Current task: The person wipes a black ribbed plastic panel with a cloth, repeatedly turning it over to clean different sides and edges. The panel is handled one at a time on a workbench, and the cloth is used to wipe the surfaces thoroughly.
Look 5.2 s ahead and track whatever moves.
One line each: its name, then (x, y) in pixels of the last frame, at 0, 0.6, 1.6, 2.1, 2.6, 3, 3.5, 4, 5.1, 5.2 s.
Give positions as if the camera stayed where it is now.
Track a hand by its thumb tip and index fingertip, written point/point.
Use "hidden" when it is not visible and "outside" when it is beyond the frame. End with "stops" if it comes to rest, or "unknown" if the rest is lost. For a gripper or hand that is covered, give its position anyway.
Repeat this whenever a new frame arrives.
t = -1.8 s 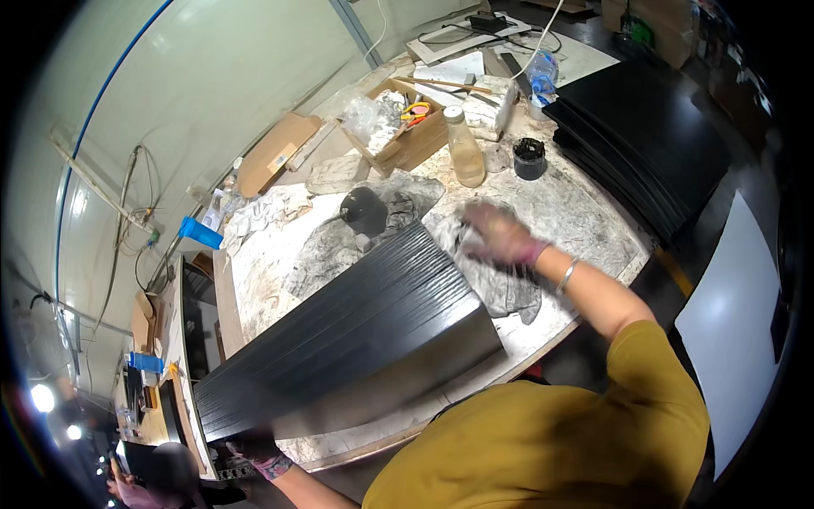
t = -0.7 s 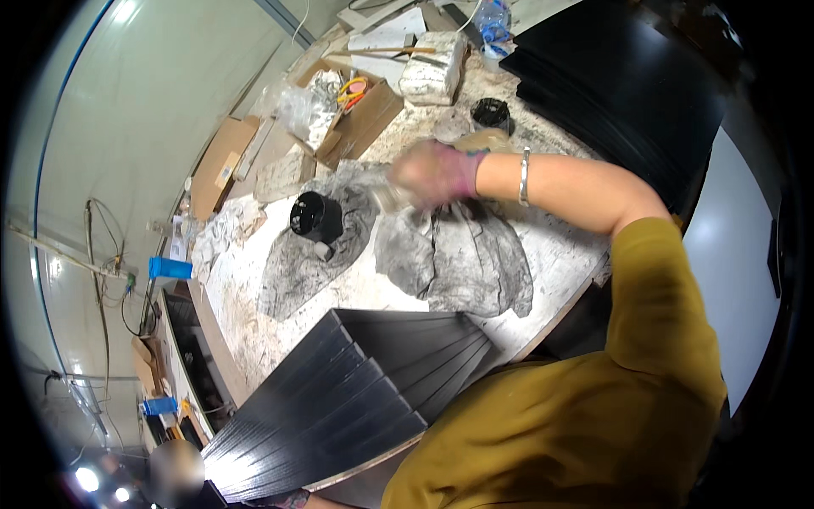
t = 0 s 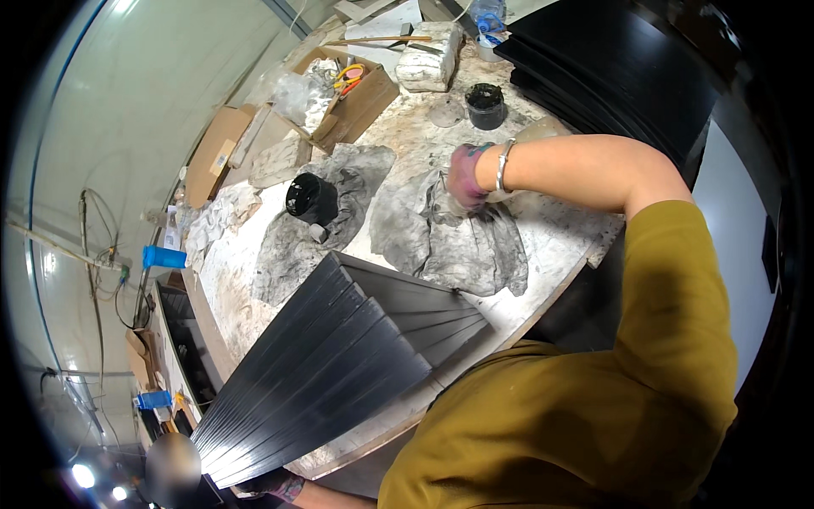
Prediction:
stack of black panels: hidden hidden hidden (339, 340) (329, 354) (282, 390) (309, 360) (346, 466) (250, 433) (265, 427)
stained grey-white cloth: (448, 239) (448, 239) (448, 239) (469, 246) outside outside hidden outside outside outside
white-capped bottle of yellowish liquid: (515, 153) (496, 164) (407, 106) stops
right hand: (481, 201)/(480, 192) (445, 174)/(443, 152) (444, 123)/(450, 86) (445, 235)/(450, 208) (547, 413)/outside (243, 421)/(205, 413) unknown

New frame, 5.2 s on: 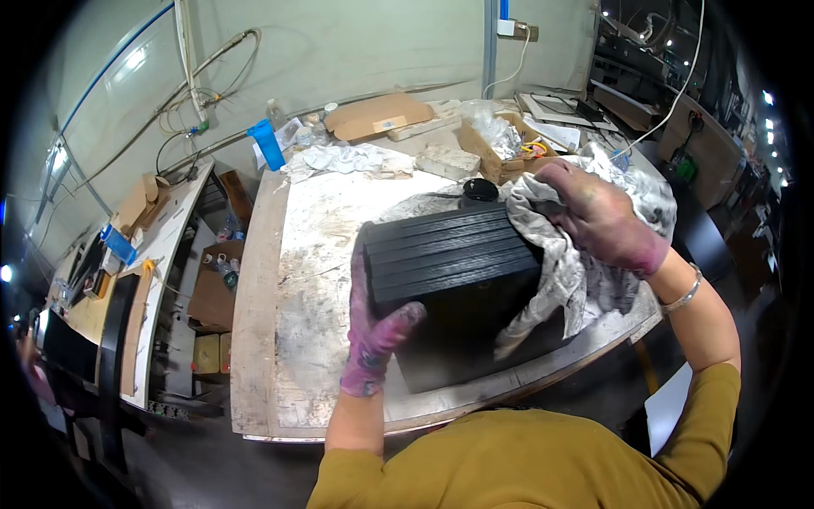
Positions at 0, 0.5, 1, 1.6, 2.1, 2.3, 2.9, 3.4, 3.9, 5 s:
stack of black panels: (464, 290) (491, 284) (487, 299) (621, 246) (460, 285) (484, 267) (610, 225) (482, 278) (426, 294) (489, 294)
stained grey-white cloth: (575, 255) (637, 246) (631, 255) (521, 218) (552, 251) (617, 237) (506, 208) (584, 248) (460, 269) (604, 236)
left hand: (416, 298)/(354, 235) (383, 312)/(348, 263) (378, 355)/(349, 313) (385, 325)/(358, 275) (412, 310)/(358, 236) (404, 316)/(346, 238) (385, 286)/(339, 230) (432, 304)/(368, 227) (425, 316)/(372, 228) (430, 321)/(366, 243)
right hand: (543, 219)/(528, 186) (623, 204)/(619, 165) (627, 249)/(615, 209) (384, 316)/(373, 289) (521, 232)/(512, 207) (623, 214)/(613, 174) (377, 243)/(367, 225) (588, 217)/(575, 174) (426, 206)/(398, 185) (583, 240)/(570, 198)

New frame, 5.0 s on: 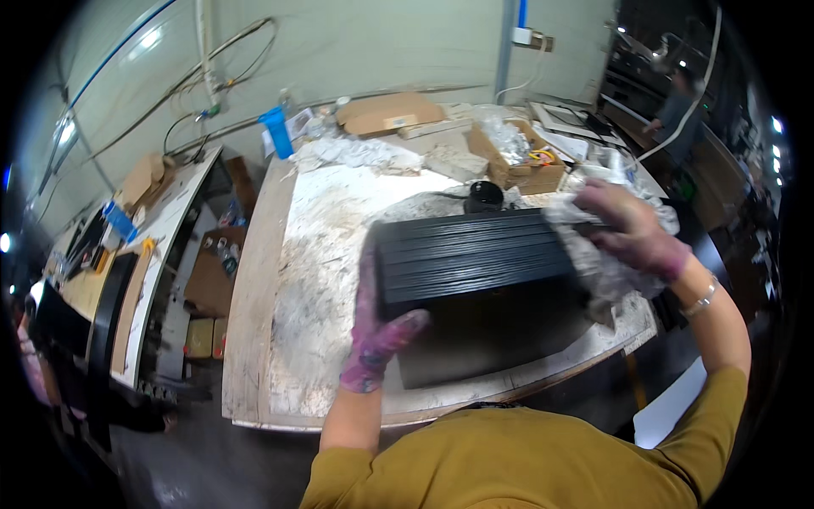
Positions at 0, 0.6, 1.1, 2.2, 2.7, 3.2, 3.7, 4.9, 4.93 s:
stack of black panels: (490, 290) (506, 283) (517, 316) (527, 275) (533, 265) (569, 265) (556, 262) (573, 268) (578, 272)
stained grey-white cloth: (604, 242) (682, 300) (705, 290) (637, 297) (614, 288) (618, 277) (620, 281) (617, 270) (625, 270)
left hand: (432, 313)/(371, 233) (330, 325)/(340, 286) (310, 276)/(350, 260) (396, 323)/(356, 246) (434, 319)/(402, 211) (551, 300)/(544, 203) (545, 301)/(533, 201) (573, 310)/(557, 215) (576, 309)/(563, 214)
right hand: (583, 245)/(573, 204) (716, 252)/(707, 237) (759, 242)/(758, 212) (655, 245)/(648, 222) (624, 236)/(611, 211) (600, 251)/(602, 229) (601, 269)/(604, 244) (607, 280)/(614, 257) (612, 280)/(620, 255)

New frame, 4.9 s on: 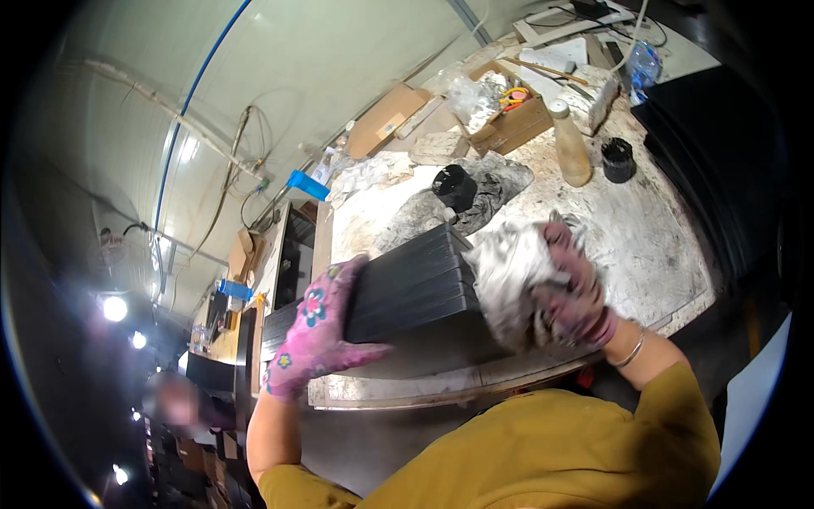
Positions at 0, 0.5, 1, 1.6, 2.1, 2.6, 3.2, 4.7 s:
stack of black panels: (401, 308) (374, 335) (396, 302) (409, 290) (393, 294) (413, 286) (404, 278) (429, 303)
stained grey-white cloth: (521, 280) (504, 239) (467, 209) (530, 217) (462, 248) (558, 247) stops
white-capped bottle of yellowish liquid: (571, 146) (571, 146) (571, 146) (571, 146) (571, 146) (571, 146) (571, 146) (593, 209)
left hand: (385, 349)/(359, 258) (407, 339)/(370, 251) (399, 338)/(366, 247) (388, 339)/(367, 244) (388, 324)/(366, 233) (383, 333)/(363, 236) (391, 326)/(368, 229) (391, 354)/(365, 254)
right hand: (520, 288)/(519, 254) (512, 249)/(486, 195) (453, 227)/(436, 188) (553, 178)/(538, 160) (465, 287)/(458, 243) (509, 234)/(510, 173) (426, 311)/(440, 192) (556, 230)/(547, 232)

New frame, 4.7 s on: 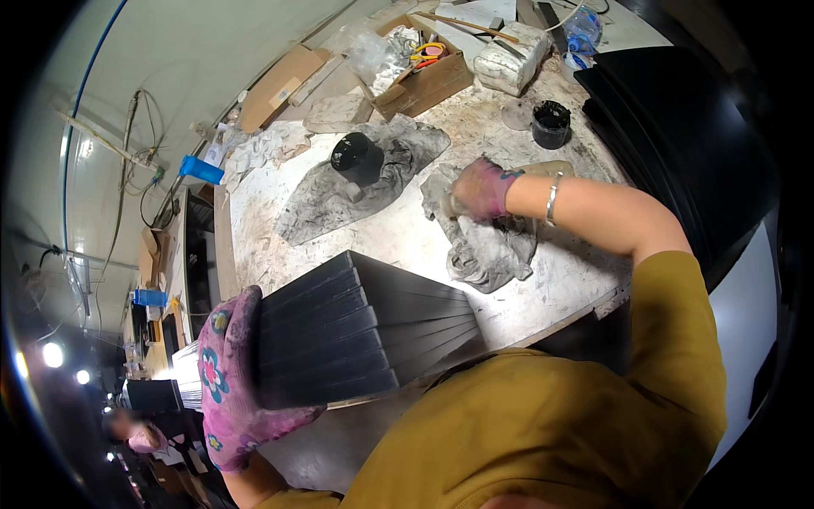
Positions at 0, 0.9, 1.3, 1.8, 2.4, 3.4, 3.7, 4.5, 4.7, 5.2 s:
stack of black panels: (343, 337) (344, 334) (322, 341) (332, 340) (322, 336) (303, 346) (307, 343) (322, 329) (319, 328) (312, 320)
stained grey-white cloth: (483, 235) (483, 235) (483, 235) (483, 235) (457, 157) (396, 270) (389, 312) (472, 294) (541, 312) (439, 343)
white-capped bottle of yellowish liquid: (521, 182) (547, 202) (504, 115) (491, 112) stops
left hand: (316, 400)/(253, 294) (321, 404)/(252, 295) (324, 404)/(257, 294) (314, 412)/(246, 308) (317, 386)/(254, 283) (315, 369)/(251, 263) (312, 373)/(250, 270) (317, 378)/(252, 273) (316, 378)/(253, 274) (317, 367)/(250, 261)
right hand: (478, 205)/(467, 206) (519, 206)/(521, 196) (466, 91)/(471, 65) (488, 146)/(505, 121) (438, 264)/(428, 158) (400, 353)/(368, 305) (408, 345)/(383, 288) (477, 282)/(480, 256) (558, 294)/(553, 246) (416, 339)/(412, 313)

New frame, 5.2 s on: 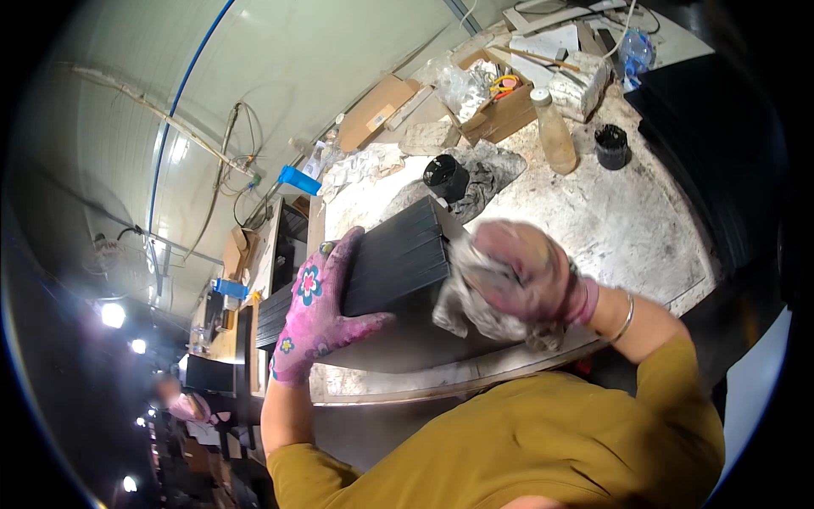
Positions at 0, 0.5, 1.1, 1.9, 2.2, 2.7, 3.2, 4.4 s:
stack of black panels: (394, 282) (389, 290) (347, 300) (402, 286) (405, 282) (424, 278) (408, 268) (372, 290)
stained grey-white cloth: (490, 293) (504, 300) (465, 243) (524, 301) (521, 270) (541, 291) (548, 285) (604, 222)
left hand: (391, 323)/(353, 232) (380, 327)/(348, 237) (381, 332)/(351, 240) (378, 343)/(347, 251) (371, 347)/(338, 250) (390, 324)/(331, 237) (382, 325)/(347, 230) (289, 318)/(254, 259)
right hand: (474, 294)/(470, 264) (473, 302)/(465, 276) (441, 338)/(431, 291) (493, 294)/(489, 261) (478, 272)/(473, 249) (511, 316)/(505, 285) (521, 313)/(519, 285) (456, 308)/(456, 201)

